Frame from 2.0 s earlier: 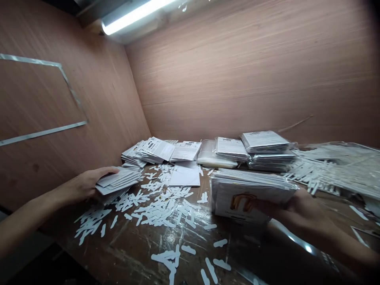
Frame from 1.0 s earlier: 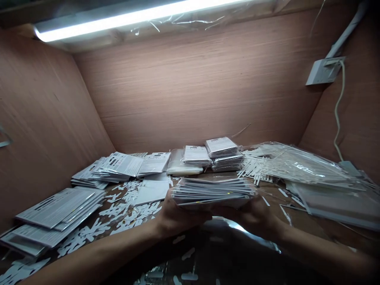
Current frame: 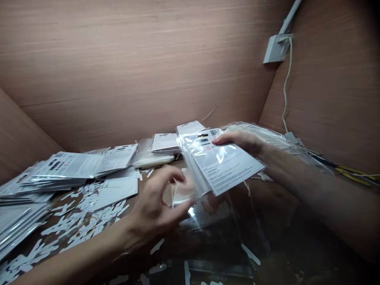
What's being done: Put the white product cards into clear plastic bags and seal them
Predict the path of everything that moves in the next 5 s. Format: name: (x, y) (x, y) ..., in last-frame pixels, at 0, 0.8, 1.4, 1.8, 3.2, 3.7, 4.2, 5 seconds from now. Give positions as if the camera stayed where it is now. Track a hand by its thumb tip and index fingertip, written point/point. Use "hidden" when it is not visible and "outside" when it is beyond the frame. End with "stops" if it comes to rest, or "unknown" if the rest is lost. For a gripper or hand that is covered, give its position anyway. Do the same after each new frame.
stack of white balloon product cards: (218, 162) (227, 192) (233, 219) (230, 224) (231, 231) (241, 240) (229, 223) (235, 245)
clear plastic bag: (199, 210) (185, 207) (177, 200) (175, 201) (171, 205) (174, 200) (170, 200) (167, 187)
left hand: (194, 199)/(189, 180) (194, 239)/(196, 226) (171, 199)/(172, 208) (162, 203)/(165, 214) (188, 211)/(183, 224) (183, 202)/(181, 210) (179, 196)/(182, 198) (187, 209)/(190, 214)
right hand: (212, 145)/(211, 151) (217, 167)/(216, 169) (226, 194)/(198, 181) (220, 210)/(194, 168) (213, 200)/(196, 196) (214, 222)/(195, 185) (214, 199)/(195, 160) (218, 232)/(183, 192)

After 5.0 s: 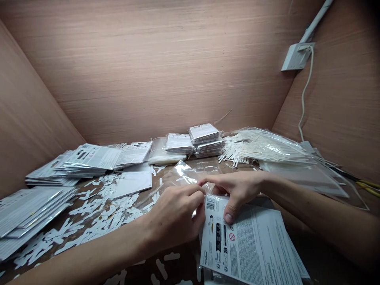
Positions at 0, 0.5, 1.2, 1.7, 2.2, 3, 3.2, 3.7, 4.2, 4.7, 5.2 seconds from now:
stack of white balloon product cards: (249, 241) (238, 231) (224, 207) (217, 211) (216, 212) (221, 198) (225, 195) (215, 194) (220, 193) (213, 181) (210, 180)
clear plastic bag: (184, 182) (185, 172) (175, 182) (174, 192) (171, 192) (178, 186) (177, 184) (181, 190) (182, 188) (179, 185) (177, 188)
left hand: (203, 203)/(205, 209) (210, 225)/(215, 210) (210, 244)/(211, 194) (179, 237)/(206, 194) (176, 221)/(205, 199) (201, 217)/(204, 210) (200, 202)/(202, 202) (193, 220)/(197, 173) (203, 208)/(197, 187) (195, 190)/(191, 197) (186, 191)/(186, 195)
right hand: (233, 227)/(196, 189) (218, 204)/(200, 165) (218, 256)/(212, 214) (211, 251)/(215, 229) (215, 244)/(211, 219) (215, 241)/(210, 209) (220, 207)/(208, 200) (222, 188)/(216, 193) (223, 185)/(218, 186) (210, 209)/(214, 187) (218, 185)/(208, 185)

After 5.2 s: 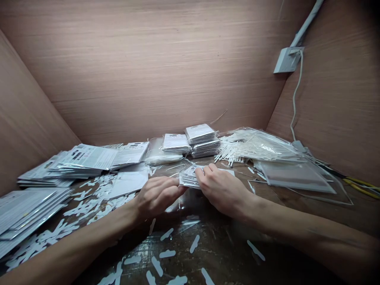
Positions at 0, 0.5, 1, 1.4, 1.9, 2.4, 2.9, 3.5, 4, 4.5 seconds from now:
stack of white balloon product cards: (205, 178) (201, 165) (201, 171) (202, 175) (206, 174) (207, 175) (210, 181) (215, 182) (212, 181) (198, 142)
clear plastic bag: (172, 186) (172, 175) (168, 179) (163, 175) (168, 174) (169, 170) (172, 169) (173, 170) (172, 171) (176, 171)
left hand: (181, 190)/(181, 193) (179, 171)/(179, 169) (174, 169)/(174, 169) (179, 179)/(179, 181) (179, 179)/(178, 182) (187, 187)/(190, 179) (187, 190)/(193, 184) (196, 195)/(196, 190) (195, 186)/(197, 184) (179, 158)/(175, 153)
right hand: (212, 183)/(203, 183) (205, 168)/(198, 163) (208, 169)/(198, 174) (206, 178)/(197, 179) (206, 181)/(195, 174) (205, 184)/(197, 176) (204, 185)/(199, 183) (210, 188)/(203, 189) (210, 194)/(204, 197) (216, 163)/(216, 111)

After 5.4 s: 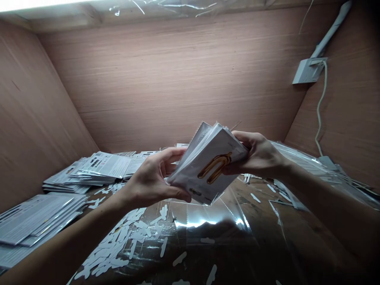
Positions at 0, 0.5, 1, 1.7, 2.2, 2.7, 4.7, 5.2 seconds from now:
stack of white balloon product cards: (208, 163) (211, 158) (204, 162) (204, 160) (215, 158) (213, 167) hidden (151, 116)
clear plastic bag: (181, 186) (176, 180) (174, 183) (178, 184) (180, 182) (182, 191) (193, 180) (188, 183)
left hand: (190, 204)/(193, 154) (182, 196)/(188, 156) (183, 194)/(187, 157) (184, 174)/(184, 150) (190, 168)/(186, 144) (187, 170)/(185, 147) unknown
right hand: (225, 175)/(221, 152) (229, 173)/(225, 152) (217, 175)/(216, 156) (220, 175)/(217, 153) (235, 174)/(224, 161) (225, 174)/(218, 160) (216, 180)/(222, 192) (213, 181)/(199, 176)

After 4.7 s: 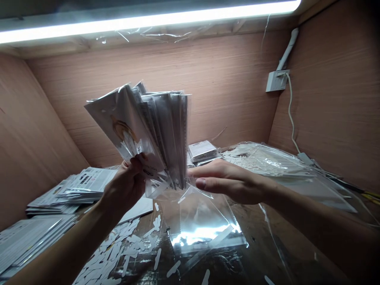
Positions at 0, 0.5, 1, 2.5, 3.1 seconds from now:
stack of white balloon product cards: hidden (138, 132) (147, 129) (199, 127) (204, 123)
clear plastic bag: (175, 188) (173, 191) (178, 184) (175, 187) (165, 181)
right hand: (194, 186)/(202, 197) (193, 188)/(181, 184) (188, 222)/(172, 165) (201, 159)/(207, 150) (205, 155)/(207, 129)

